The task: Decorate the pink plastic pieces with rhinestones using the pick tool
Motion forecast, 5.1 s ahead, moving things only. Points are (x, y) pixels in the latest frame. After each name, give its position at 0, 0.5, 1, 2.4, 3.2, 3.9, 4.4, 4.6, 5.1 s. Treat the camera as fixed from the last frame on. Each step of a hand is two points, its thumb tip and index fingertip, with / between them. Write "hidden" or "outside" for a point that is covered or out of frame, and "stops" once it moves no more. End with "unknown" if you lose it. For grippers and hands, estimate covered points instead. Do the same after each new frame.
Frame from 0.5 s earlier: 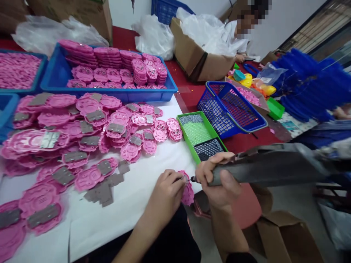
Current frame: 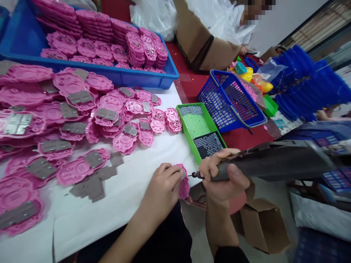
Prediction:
grey electric screwdriver: (266, 165) (265, 164) (259, 164) (270, 170) (272, 172) (279, 166) (303, 145) (292, 142) (326, 202)
pink plastic piece: (183, 183) (182, 182) (183, 183) (187, 183) (186, 183) (186, 184) (183, 185) (184, 185) (186, 190)
left hand: (182, 177)/(188, 177) (180, 180)/(188, 174) (180, 180)/(188, 174) (184, 178)/(188, 171) (184, 178)/(190, 168) (184, 177)/(189, 170) (179, 181)/(189, 176) (181, 180)/(189, 176) (196, 185)/(199, 176)
right hand: (230, 163)/(223, 156) (231, 163)/(225, 158) (228, 163)/(220, 157) (227, 168)/(222, 161) (230, 169)/(226, 161) (237, 169)/(229, 162) (264, 140)/(258, 136) (256, 135)/(249, 133) (324, 200)/(299, 181)

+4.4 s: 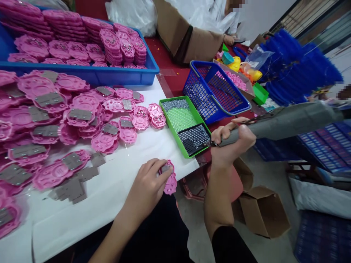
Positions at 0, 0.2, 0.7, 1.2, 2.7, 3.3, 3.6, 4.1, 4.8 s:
grey electric screwdriver: (274, 125) (264, 123) (277, 175) (271, 214) (219, 140) (214, 139) (219, 141) (216, 143) (237, 153)
pink plastic piece: (169, 178) (170, 178) (169, 183) (164, 179) (169, 178) (171, 178) (171, 177) (170, 178) (177, 183)
small grey plate: hidden hidden hidden hidden (167, 170) (167, 170) (166, 169) (167, 170) (174, 173)
left hand: (165, 175)/(175, 169) (167, 175)/(175, 169) (179, 177)/(181, 167) (178, 189)/(178, 184) (167, 174)/(166, 164) (166, 172)/(167, 166) (167, 171)/(168, 167) (167, 171)/(168, 167) (172, 173)/(175, 168)
right hand: (239, 125)/(234, 122) (231, 121)/(226, 120) (276, 174)/(255, 158) (285, 222)/(256, 197) (186, 145)/(185, 140) (176, 151)/(176, 145) (183, 149)/(182, 143) (178, 160)/(174, 149) (202, 154)/(198, 149)

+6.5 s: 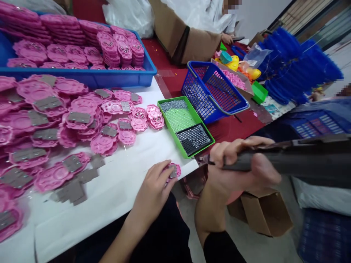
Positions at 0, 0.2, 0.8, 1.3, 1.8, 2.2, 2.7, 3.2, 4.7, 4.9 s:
grey electric screwdriver: (285, 161) (255, 157) (223, 145) (288, 131) (255, 123) (253, 120) (225, 147) (209, 135) (286, 165) (282, 162)
pink plastic piece: (173, 172) (174, 172) (175, 171) (175, 171) (176, 170) (176, 170) (175, 172) (174, 172) (165, 167) (165, 172)
left hand: (175, 178)/(177, 168) (174, 177)/(177, 173) (176, 177)/(178, 174) (176, 178)/(179, 168) (175, 178)/(180, 168) (175, 178)/(179, 165) (174, 177)/(172, 153) (173, 176)/(171, 152) (168, 173)/(167, 167) (167, 173)/(171, 165)
right hand: (249, 151)/(244, 144) (210, 156)/(209, 151) (187, 150)/(189, 146) (245, 129)/(240, 126) (226, 122)/(223, 120) (225, 121)/(225, 120) (191, 150)/(190, 144) (175, 144)/(179, 140) (229, 170)/(217, 157) (239, 163)/(224, 151)

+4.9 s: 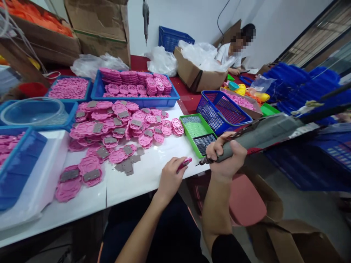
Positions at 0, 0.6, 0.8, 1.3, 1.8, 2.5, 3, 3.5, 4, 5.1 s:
grey electric screwdriver: (252, 137) (249, 140) (246, 144) (252, 149) (253, 148) (246, 145) (243, 153) (239, 152) (223, 136) (257, 146)
left hand: (186, 165)/(189, 158) (189, 166)/(193, 161) (189, 166)/(193, 161) (188, 167)/(192, 163) (185, 163)/(190, 159) (183, 162)/(188, 161) (184, 163)/(189, 163) (184, 163)/(189, 163) (186, 162)/(188, 170) (183, 167)/(188, 158)
right hand: (231, 139)/(224, 136) (229, 141)/(223, 139) (228, 145)/(221, 142) (232, 148)/(222, 145) (235, 148)/(226, 145) (230, 145)/(219, 142) (220, 153)/(213, 147) (215, 151)/(210, 146) (191, 143)/(192, 139) (241, 142)/(234, 138)

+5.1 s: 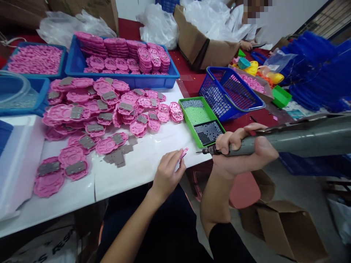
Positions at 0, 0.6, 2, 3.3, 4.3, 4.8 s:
grey electric screwdriver: (282, 142) (283, 137) (296, 145) (288, 142) (297, 146) (294, 150)
pink plastic piece: (183, 154) (170, 151) hidden hidden hidden hidden
pink plastic piece: (175, 112) (175, 112) (175, 112) (181, 138) stops
pink plastic piece: hidden hidden hidden hidden (165, 115) (172, 124)
left hand: (181, 159)/(187, 150) (171, 150)/(169, 146) (159, 108)/(159, 97) (183, 151)/(185, 127) (169, 133)/(174, 106) (176, 134)/(183, 108)
right hand: (260, 135)/(249, 129) (254, 138)/(244, 131) (257, 145)/(248, 139) (250, 146)/(243, 139) (255, 149)/(247, 142) (262, 148)/(249, 143)

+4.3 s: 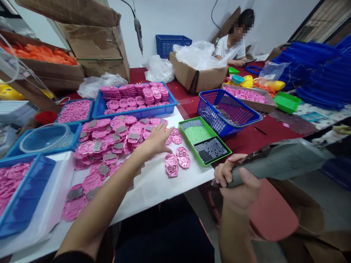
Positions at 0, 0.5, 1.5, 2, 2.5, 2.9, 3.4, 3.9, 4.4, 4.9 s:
grey electric screwdriver: (274, 164) (273, 168) (250, 180) (246, 175) (242, 169) (249, 168) (268, 161) (262, 131) (257, 133) (253, 131)
pink plastic piece: (168, 138) (173, 146) (188, 188) (183, 184) (183, 184) (183, 184) (183, 184) (183, 184) (188, 180) (189, 182)
small grey plate: hidden hidden hidden hidden (128, 178) (168, 194) (161, 196) (170, 190) (178, 184) (186, 179)
left hand: (172, 154)/(174, 129) (177, 155)/(181, 131) (181, 197)/(201, 182) (151, 188)/(151, 172) (130, 182)/(129, 179) (163, 205)/(172, 192) (160, 201)/(163, 198) (163, 202)/(170, 197) (190, 185)/(192, 179) (190, 186)/(192, 181)
right hand: (240, 169)/(232, 162) (245, 168)/(235, 162) (254, 173)/(244, 166) unknown

